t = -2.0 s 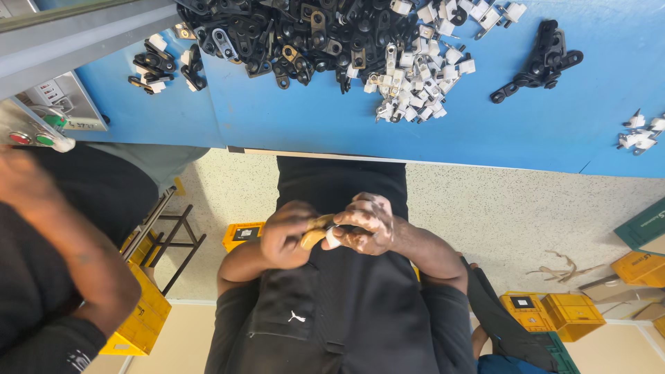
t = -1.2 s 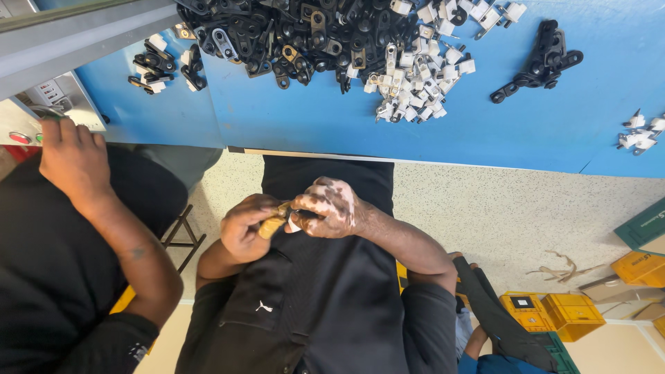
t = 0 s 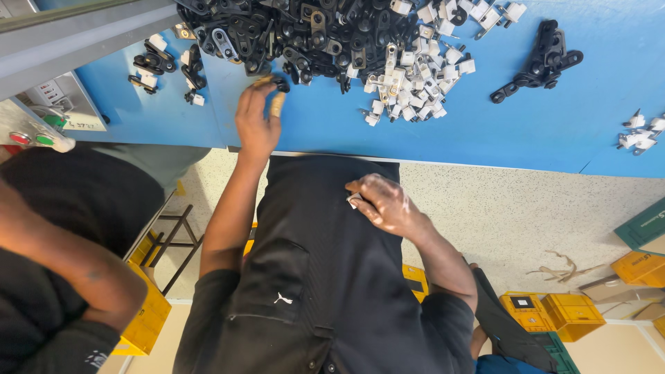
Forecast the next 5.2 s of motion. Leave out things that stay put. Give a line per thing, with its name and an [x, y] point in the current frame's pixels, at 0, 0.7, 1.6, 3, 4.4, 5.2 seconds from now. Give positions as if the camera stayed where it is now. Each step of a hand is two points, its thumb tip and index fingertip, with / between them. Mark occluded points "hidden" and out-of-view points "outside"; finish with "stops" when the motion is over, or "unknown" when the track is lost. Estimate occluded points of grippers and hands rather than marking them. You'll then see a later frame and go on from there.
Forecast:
black oval link: [279, 83] [319, 189] [296, 226] hidden hidden [317, 268]
white clip with metal tab: [354, 201] [331, 193] hidden hidden hidden hidden
left hand: [274, 103]/[272, 85] [305, 189]/[320, 174] [286, 230]/[308, 231] [333, 265]/[353, 275] [298, 290]/[316, 282] [301, 304]/[314, 247]
right hand: [350, 204]/[348, 191] [334, 191]/[342, 189] [340, 240]/[333, 216] [337, 233]/[344, 237] [371, 287]/[349, 247] [334, 292]/[324, 253]

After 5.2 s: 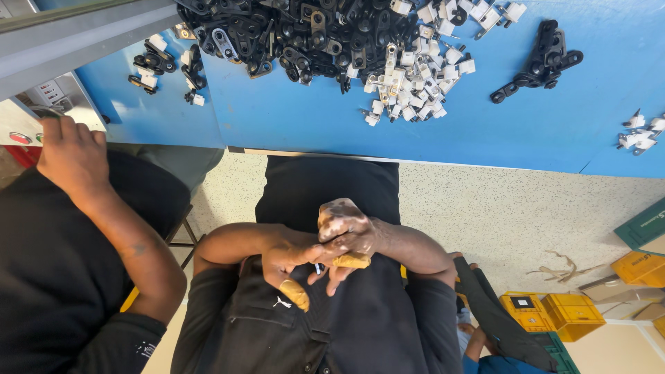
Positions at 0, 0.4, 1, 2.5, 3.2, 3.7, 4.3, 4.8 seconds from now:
black oval link: [317, 267] [319, 282] [315, 212] [312, 201] [319, 236] [328, 223] stops
white clip with metal tab: hidden hidden hidden [322, 211] [325, 235] [331, 225] [334, 214] [343, 223]
left hand: [301, 303]/[314, 247] [294, 314]/[340, 254] [276, 262]/[282, 183] [294, 205]/[310, 185] [319, 235]/[317, 226] [320, 223]/[322, 219] [324, 218]/[323, 190] [315, 228]/[316, 219]
right hand: [334, 292]/[324, 252] [349, 300]/[331, 279] [316, 223]/[330, 210] [323, 213]/[330, 214] [325, 227]/[341, 227] [332, 218]/[343, 218] [328, 223]/[338, 213] [330, 238]/[341, 222]

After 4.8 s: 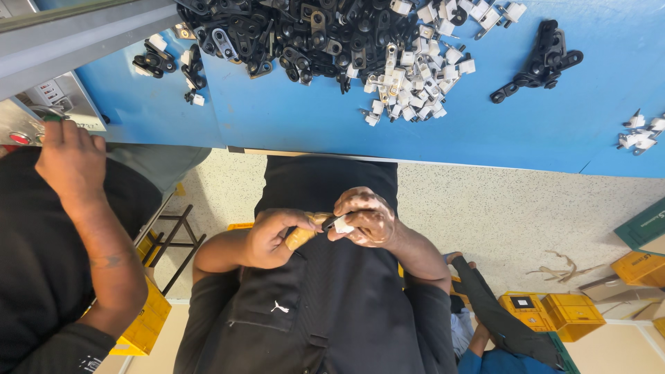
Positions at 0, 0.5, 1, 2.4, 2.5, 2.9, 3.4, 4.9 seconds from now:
black oval link: [328, 222] hidden hidden [279, 211] [280, 210] [219, 116] [181, 104] [181, 104]
white clip with metal tab: [343, 224] [337, 229] [331, 233] [283, 216] [284, 214] [212, 118] [172, 102] [172, 102]
white clip with metal tab: [372, 118] [372, 118] [372, 118] [372, 118] [372, 118] [372, 118] [370, 125] [333, 223]
left hand: [315, 229]/[315, 219] [318, 247]/[314, 220] [316, 224]/[302, 210] [266, 207]/[277, 204] [259, 211]/[276, 203] [217, 121]/[204, 107] [346, 100]/[349, 91] [324, 223]/[323, 220]
right hand: [330, 239]/[341, 223] [325, 256]/[328, 240] [327, 238]/[346, 233] [294, 223]/[289, 198] [295, 219]/[292, 196] [343, 148]/[350, 136] [376, 131]/[370, 137] [330, 221]/[339, 209]

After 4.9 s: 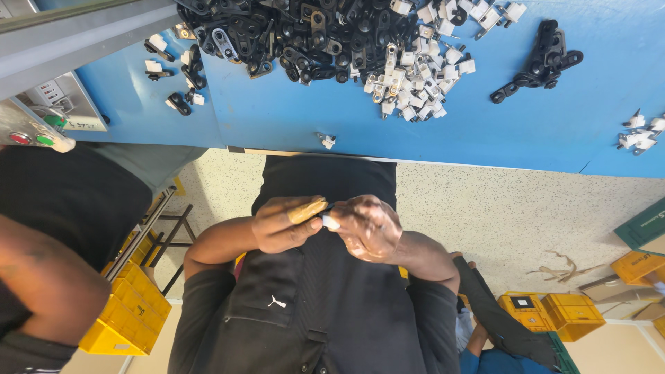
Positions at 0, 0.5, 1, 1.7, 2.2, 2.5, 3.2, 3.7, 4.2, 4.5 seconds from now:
white clip with metal tab: [330, 222] [323, 227] [322, 232] [319, 240] [315, 218] [313, 217] [180, 86] stops
black oval link: [323, 213] [314, 221] hidden hidden [313, 207] [313, 205] [175, 81] stops
white clip with metal tab: [327, 141] [327, 141] [327, 141] [327, 141] [327, 141] [327, 141] [332, 149] [326, 209] [332, 176] [320, 198]
black oval link: hidden hidden hidden hidden hidden hidden [302, 69] [305, 72] [313, 167] [311, 204]
left hand: [322, 223]/[321, 219] [309, 224]/[304, 211] [314, 249]/[306, 222] [310, 241]/[304, 222] [304, 219]/[291, 207] [300, 212]/[297, 189] [300, 100]/[298, 83] [299, 93]/[311, 78] [309, 156]/[316, 149] [304, 195]/[318, 185]
right hand: [328, 221]/[337, 209] [325, 233]/[332, 212] [322, 253]/[326, 234] [315, 231]/[331, 232] [309, 224]/[327, 214] [304, 222]/[323, 209] [350, 150]/[332, 140] [333, 220]/[316, 194] [334, 177]/[337, 169] [324, 198]/[327, 197]

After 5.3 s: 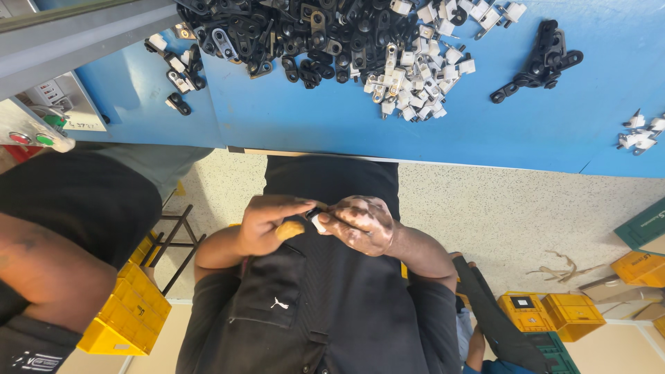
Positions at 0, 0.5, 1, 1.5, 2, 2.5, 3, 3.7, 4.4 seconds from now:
white clip with metal tab: [319, 223] [340, 209] [353, 223] [349, 239] [337, 238] [324, 236] [316, 241] [300, 214] [207, 82]
black oval link: [313, 215] [336, 202] [337, 218] [338, 233] [327, 224] hidden hidden hidden [196, 81]
left hand: [303, 226]/[312, 202] [331, 214]/[332, 195] [336, 215]/[331, 203] [328, 244]/[322, 225] [316, 237]/[304, 223] [307, 233]/[302, 225] [301, 241]/[301, 214] [284, 213]/[277, 199] [280, 88]/[270, 60]
right hand: [317, 217]/[341, 225] [340, 211]/[354, 205] [348, 225]/[357, 211] [343, 251]/[353, 236] [327, 238]/[339, 228] [325, 235]/[326, 221] [314, 238]/[326, 235] [293, 218]/[304, 206] [366, 92]/[367, 77]

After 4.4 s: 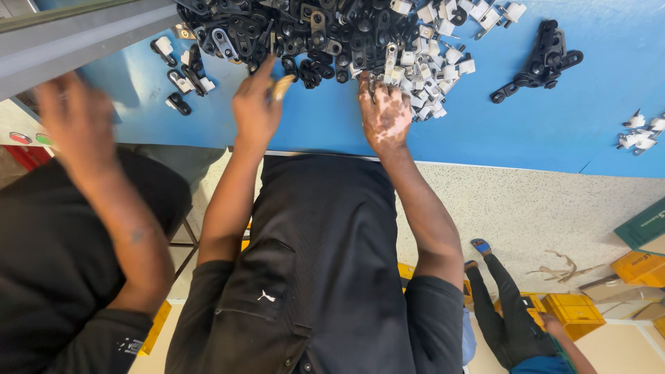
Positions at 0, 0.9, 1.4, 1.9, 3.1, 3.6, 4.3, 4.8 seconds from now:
black oval link: [290, 69] [298, 133] [309, 210] [317, 215] [322, 225] [312, 218] [301, 209] [208, 111]
white clip with metal tab: hidden [344, 183] [321, 204] [323, 219] hidden [318, 239] [306, 215] [208, 105]
white clip with metal tab: hidden [389, 107] [389, 107] [389, 107] [389, 107] [389, 107] [389, 107] [375, 146]
left hand: [280, 89]/[270, 61] [287, 131]/[290, 117] [302, 203]/[312, 191] [316, 218]/[314, 218] [307, 233]/[294, 223] [305, 234]/[296, 227] [292, 217]/[290, 195] [294, 110]/[287, 101]
right hand: [367, 92]/[368, 77] [349, 189]/[346, 176] [322, 206]/[324, 203] [324, 215]/[336, 213] [322, 228]/[341, 231] [324, 231]/[328, 225] [307, 212]/[314, 204] [380, 109]/[384, 102]

